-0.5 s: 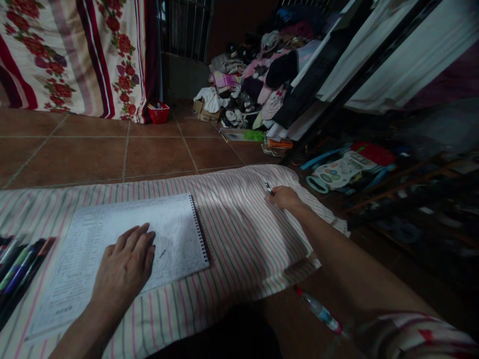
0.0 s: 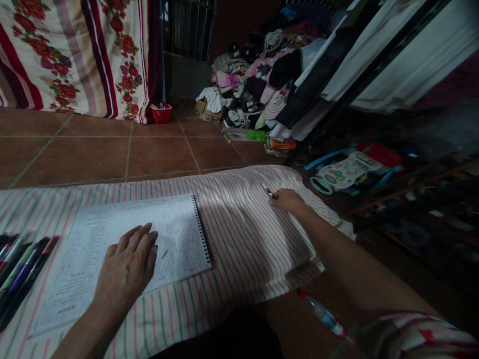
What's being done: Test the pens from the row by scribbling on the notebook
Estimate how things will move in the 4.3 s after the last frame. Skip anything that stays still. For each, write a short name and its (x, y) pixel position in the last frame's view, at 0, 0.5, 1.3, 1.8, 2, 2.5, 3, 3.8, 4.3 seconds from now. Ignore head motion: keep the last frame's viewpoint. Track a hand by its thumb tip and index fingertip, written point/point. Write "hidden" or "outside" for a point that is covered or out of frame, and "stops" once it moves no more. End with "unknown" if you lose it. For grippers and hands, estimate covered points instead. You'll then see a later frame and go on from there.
white and black pen: (272, 195) (271, 195) (271, 191) (271, 196) (271, 198) (271, 199) (270, 199) (284, 183) (271, 205)

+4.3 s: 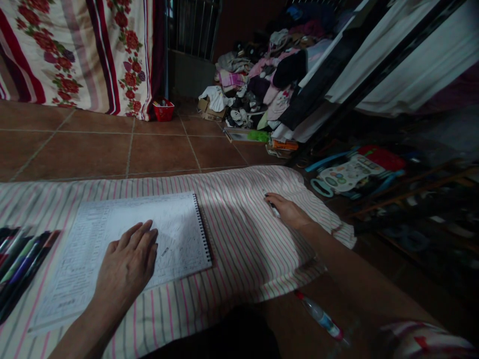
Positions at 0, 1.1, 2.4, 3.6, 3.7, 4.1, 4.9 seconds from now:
left hand: (153, 245)/(156, 233) (155, 246)/(156, 232) (152, 245)/(156, 232) (78, 287)/(95, 271) (73, 288)/(91, 272) (77, 277)/(90, 263) outside
right hand: (276, 210)/(264, 202) (279, 207)/(266, 204) (271, 200)/(272, 199) (137, 226)/(131, 224) (144, 223)/(139, 222) (160, 218)/(157, 215) (156, 218)/(156, 213)

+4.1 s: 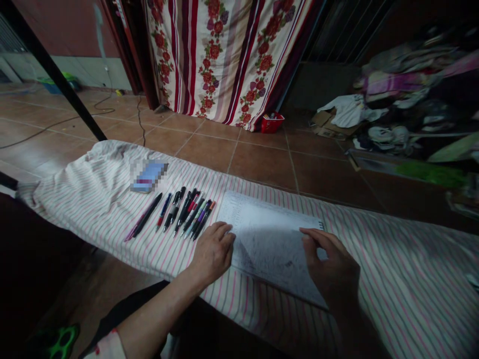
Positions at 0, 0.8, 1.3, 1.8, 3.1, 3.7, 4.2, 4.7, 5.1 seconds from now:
pink pen (main barrel): (139, 220) (139, 220) (145, 213) (152, 208) (154, 206) (153, 202) (229, 205) (265, 230) (273, 239)
left hand: (231, 244)/(237, 239) (190, 217)/(196, 213) (142, 214)/(146, 211) (148, 207)/(150, 201) (150, 206)/(153, 201) (154, 198)/(150, 202) (229, 208)/(226, 210) (264, 221)/(263, 228) (268, 231)/(273, 232)
right hand: (307, 238)/(300, 232) (312, 237)/(305, 231) (313, 237)/(307, 232) (314, 237)/(307, 232) (315, 237)/(310, 232) (322, 238)/(313, 232) (309, 241)/(298, 234) (281, 246)/(275, 235) (290, 240)/(280, 234)

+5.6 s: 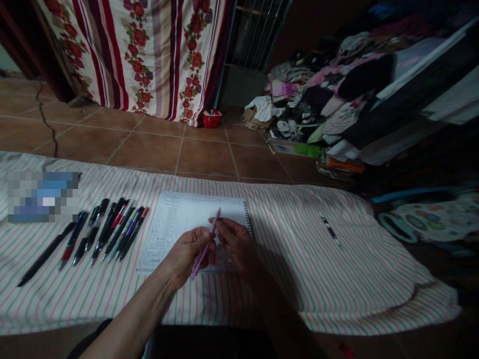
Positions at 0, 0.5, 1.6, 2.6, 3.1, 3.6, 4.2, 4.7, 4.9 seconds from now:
pink pen (main barrel): (207, 241) (210, 240) (217, 231) (219, 227) (220, 227) (217, 232) (220, 232) (225, 231) (228, 231)
left hand: (215, 232)/(211, 242) (218, 240)/(225, 244) (220, 237)/(220, 238) (218, 236)/(217, 236) (214, 239)/(214, 235) (207, 238)/(209, 235) (209, 236)/(209, 238) (206, 237)/(205, 239) (204, 236)/(204, 238)
right hand: (217, 222)/(208, 222) (219, 223)/(216, 229) (218, 223)/(221, 230) (221, 223)/(218, 221) (221, 226)/(221, 223) (220, 230)/(221, 227) (222, 231)/(223, 229) (227, 231)/(228, 229) (229, 231)/(230, 228)

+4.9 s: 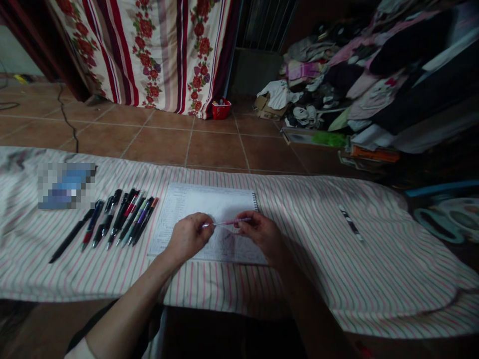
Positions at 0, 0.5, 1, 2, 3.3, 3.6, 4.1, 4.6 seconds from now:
pink pen (main barrel): (236, 221) (240, 220) (249, 219) stops
thin pen refill: hidden (219, 222) (220, 222) (224, 221) (225, 221) (228, 225) (231, 229) (239, 229)
right hand: (236, 222)/(238, 219) (241, 220)/(242, 218) (246, 221)/(248, 218) (248, 221)/(245, 219) (242, 221)/(239, 215) (236, 224)/(232, 219) (238, 224)/(233, 224) (250, 221)/(246, 221)

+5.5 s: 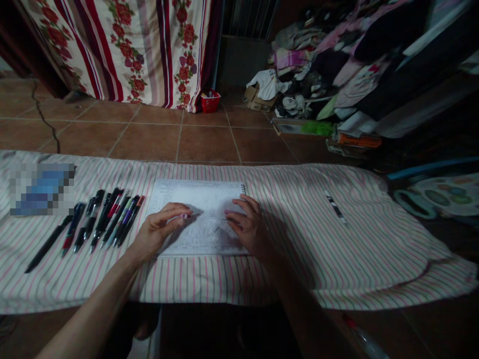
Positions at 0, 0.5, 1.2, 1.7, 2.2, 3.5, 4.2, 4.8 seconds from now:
left hand: (186, 219)/(192, 215) (187, 222)/(192, 218) (172, 215)/(186, 205) (175, 215)/(183, 204) (184, 214)/(184, 211) stops
right hand: (230, 219)/(226, 218) (230, 219)/(225, 216) (234, 215)/(229, 213) (238, 212)/(231, 211) (236, 211)/(231, 210) (228, 218)/(225, 219) stops

